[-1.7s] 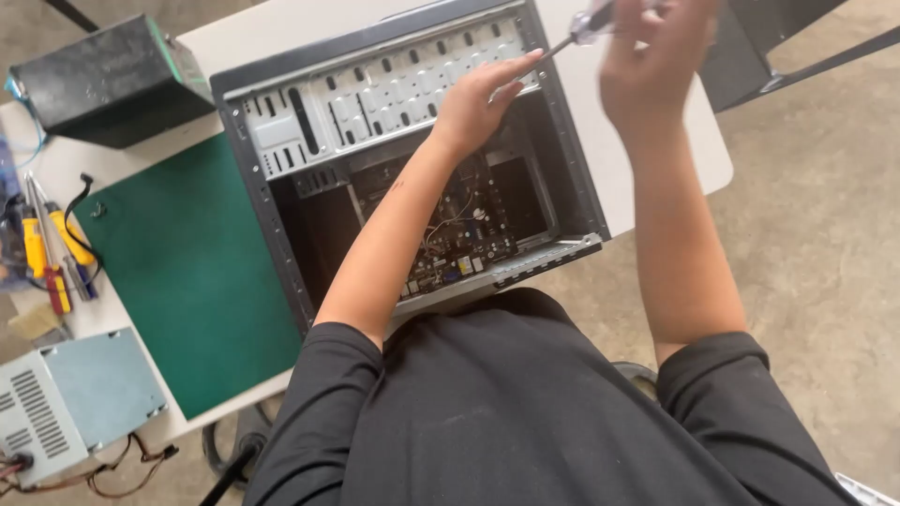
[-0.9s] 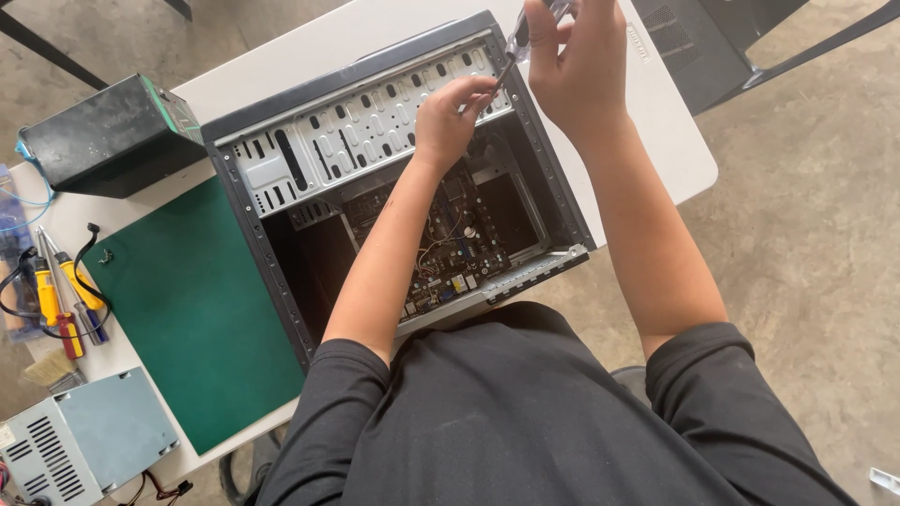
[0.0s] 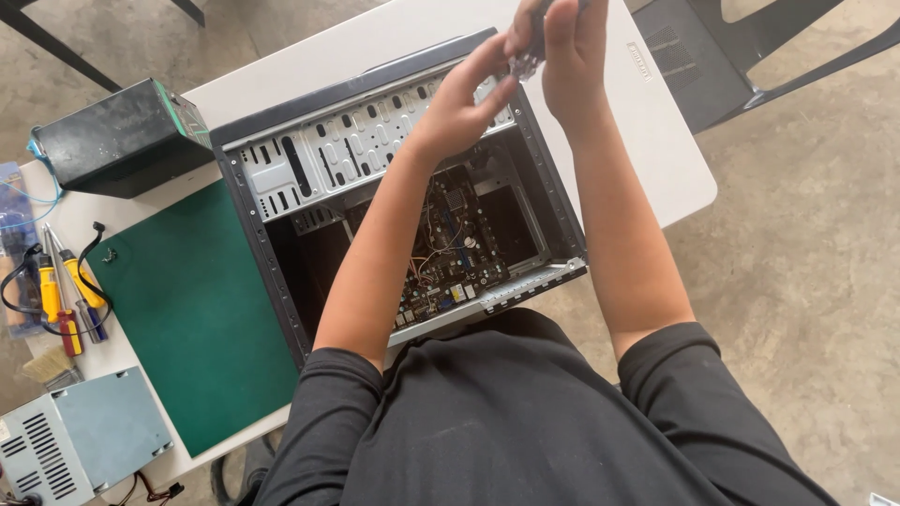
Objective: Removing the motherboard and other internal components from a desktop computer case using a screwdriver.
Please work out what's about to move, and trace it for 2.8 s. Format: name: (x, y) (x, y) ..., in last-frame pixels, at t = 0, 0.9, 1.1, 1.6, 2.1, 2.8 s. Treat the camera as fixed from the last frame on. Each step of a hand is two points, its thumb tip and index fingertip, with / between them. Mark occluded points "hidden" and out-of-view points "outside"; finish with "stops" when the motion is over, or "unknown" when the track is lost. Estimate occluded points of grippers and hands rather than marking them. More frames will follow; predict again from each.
long screwdriver with clear purple handle: (523, 59) (515, 44) (518, 18) (516, 18) (500, 26) (510, 36)
left hand: (521, 80)/(531, 38) (515, 63)/(523, 20) (512, 48)/(495, 47) (513, 55)/(500, 15) (513, 57)/(511, 15) (513, 50)/(507, 3)
right hand: (566, 5)/(521, 41) outside (467, 17)/outside (471, 4)/outside (459, 22)/outside (530, 12)/outside

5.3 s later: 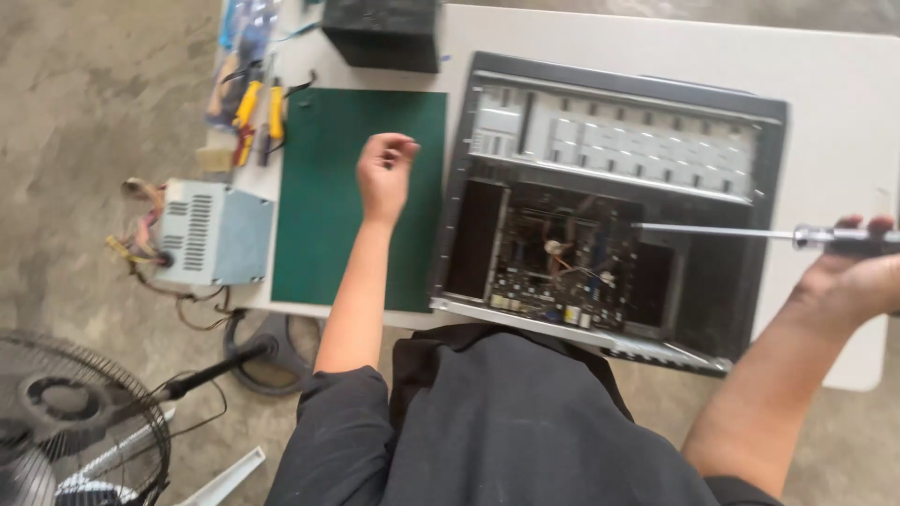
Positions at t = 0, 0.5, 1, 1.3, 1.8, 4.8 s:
long screwdriver with clear purple handle: (802, 236) (771, 257) (746, 273) (748, 263) (731, 265) hidden
left hand: (414, 142)/(409, 145) (300, 104)/(294, 102) (290, 94)/(293, 97) (539, 214)/(541, 185) (722, 200)/(672, 196) (307, 162)/(329, 143)

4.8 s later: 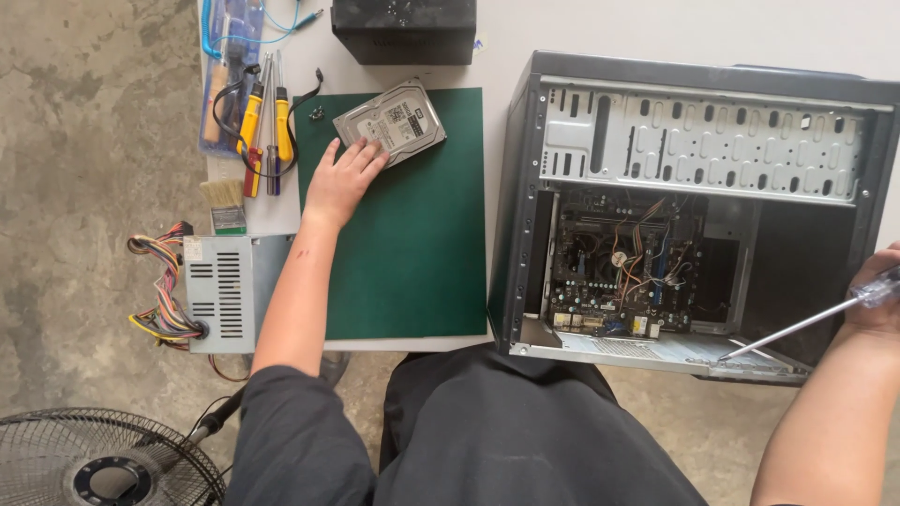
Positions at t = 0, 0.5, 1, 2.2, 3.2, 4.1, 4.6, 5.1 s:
long screwdriver with clear purple handle: hidden hidden hidden (842, 245) (846, 243) (863, 245) (868, 240) (860, 234)
silver hard disk drive: (392, 125) (401, 114) (395, 112) (377, 112) stops
bundle of thin orange and multicolored wires: (633, 260) (633, 260) (633, 260) (633, 260) (634, 218) (594, 216) (617, 211) (629, 213)
left hand: (361, 175)/(386, 153) (387, 159)/(411, 80) (392, 153)/(405, 80) (507, 150)/(486, 127) (646, 226)/(650, 216) (664, 289)/(692, 236) (697, 237)/(693, 237) (665, 200)/(666, 197)

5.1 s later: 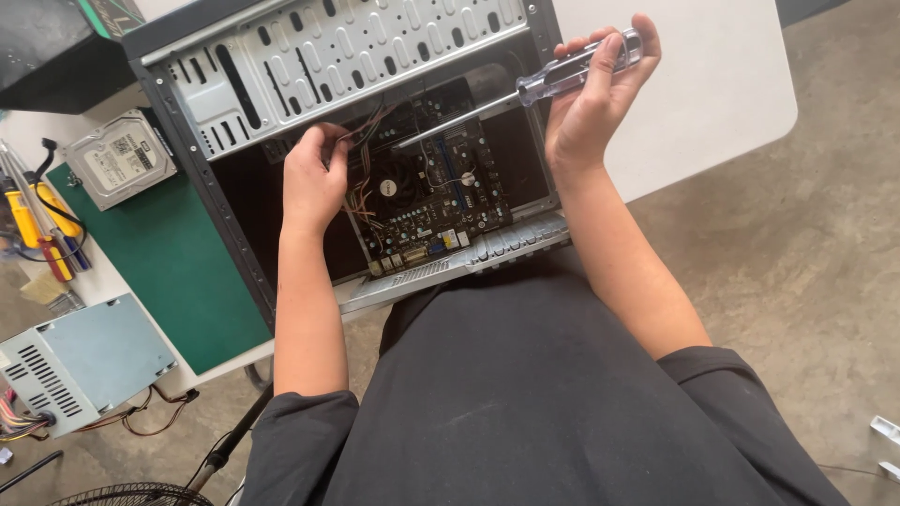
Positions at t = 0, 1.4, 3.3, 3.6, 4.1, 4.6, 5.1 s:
long screwdriver with clear purple handle: (523, 94) (526, 83) (562, 97) (533, 113) (523, 80) (506, 100) (516, 95)
short black cable: hidden hidden (168, 126) (184, 136) (184, 136) hidden hidden
bundle of thin orange and multicolored wires: (357, 162) (360, 192) stops
left hand: (343, 144)/(348, 139) (493, 197)/(498, 200) (177, 147)/(174, 145) (148, 197)/(137, 183) (419, 318)/(386, 271) (488, 331)/(482, 315) (405, 287)/(360, 273)
right hand: (616, 39)/(633, 19) (633, 31)/(639, 13) (619, 57)/(601, 50) (615, 66)/(622, 51) (611, 14)/outside (579, 19)/outside (582, 12)/outside

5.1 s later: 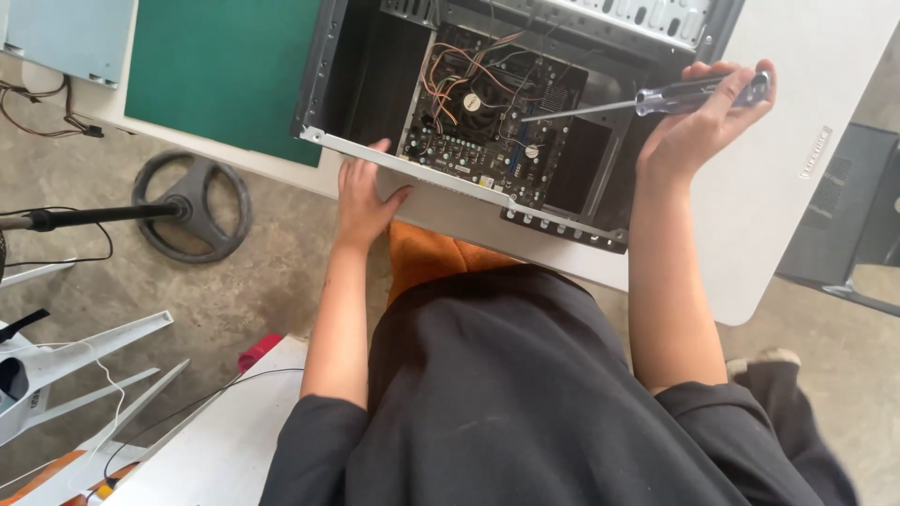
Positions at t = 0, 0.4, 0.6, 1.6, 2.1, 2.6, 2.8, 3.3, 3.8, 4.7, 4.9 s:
long screwdriver with clear purple handle: (641, 103) (639, 120) (565, 123) (475, 111) (407, 77) (433, 144) (431, 145) (402, 141) (364, 43) (373, 115) (371, 91)
left hand: (409, 189)/(387, 143) (406, 177)/(405, 151) (375, 184)/(405, 153) (393, 162)/(407, 155) (399, 156)/(405, 149) (405, 155)/(406, 149) (404, 155)/(406, 149) (394, 152)/(402, 148) (349, 104)/(350, 28) (402, 122)/(388, 102) (392, 127)/(407, 62)
right hand: (748, 75)/(761, 62) (744, 74)/(747, 64) (662, 68)/(647, 106) (510, 97)/(508, 120) (428, 65)/(431, 93) (429, 80)/(431, 104) (425, 80)/(427, 105) (349, 100)/(376, 69) (359, 40)/(345, 53) (337, 140)/(368, 80) (373, 99)/(354, 41)

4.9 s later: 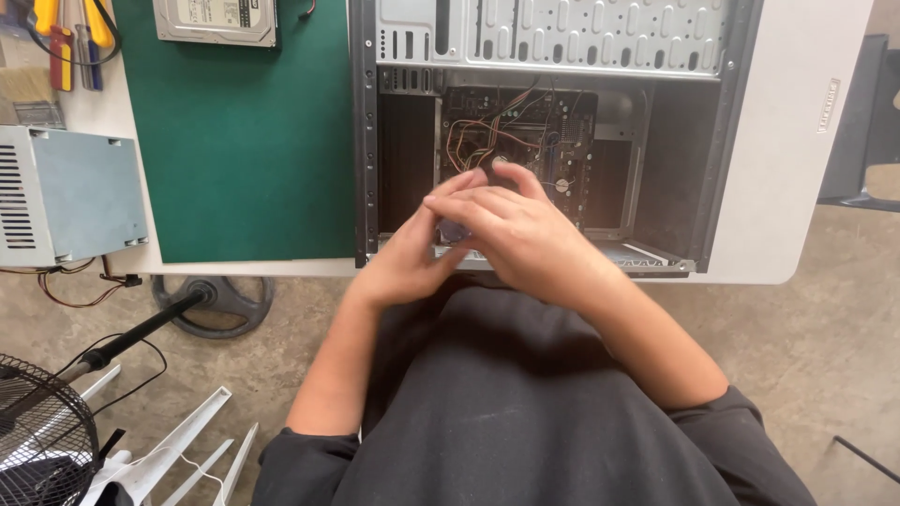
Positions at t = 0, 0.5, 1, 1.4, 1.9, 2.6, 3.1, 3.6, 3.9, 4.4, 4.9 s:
long screwdriver with clear purple handle: (451, 229) (475, 229) (461, 220) (459, 217) (449, 225) (461, 202) (503, 194) (549, 202) (561, 215) (565, 221) (568, 217)
left hand: (472, 247)/(474, 188) (489, 243)/(496, 186) (495, 233)/(457, 199) (481, 222)/(470, 197) (495, 236)/(469, 205) (470, 218)/(459, 171) (432, 289)/(434, 283) (449, 219)/(447, 211) (452, 226)/(446, 219) (451, 225)/(447, 221) (440, 214)/(437, 208)
right hand: (458, 238)/(435, 200) (445, 264)/(442, 167) (451, 241)/(436, 199) (450, 240)/(457, 200) (463, 238)/(458, 209) (456, 249)/(455, 147) (483, 207)/(502, 155) (575, 194)/(612, 162) (600, 219)/(639, 191) (599, 231)/(640, 205) (606, 228)/(647, 202)

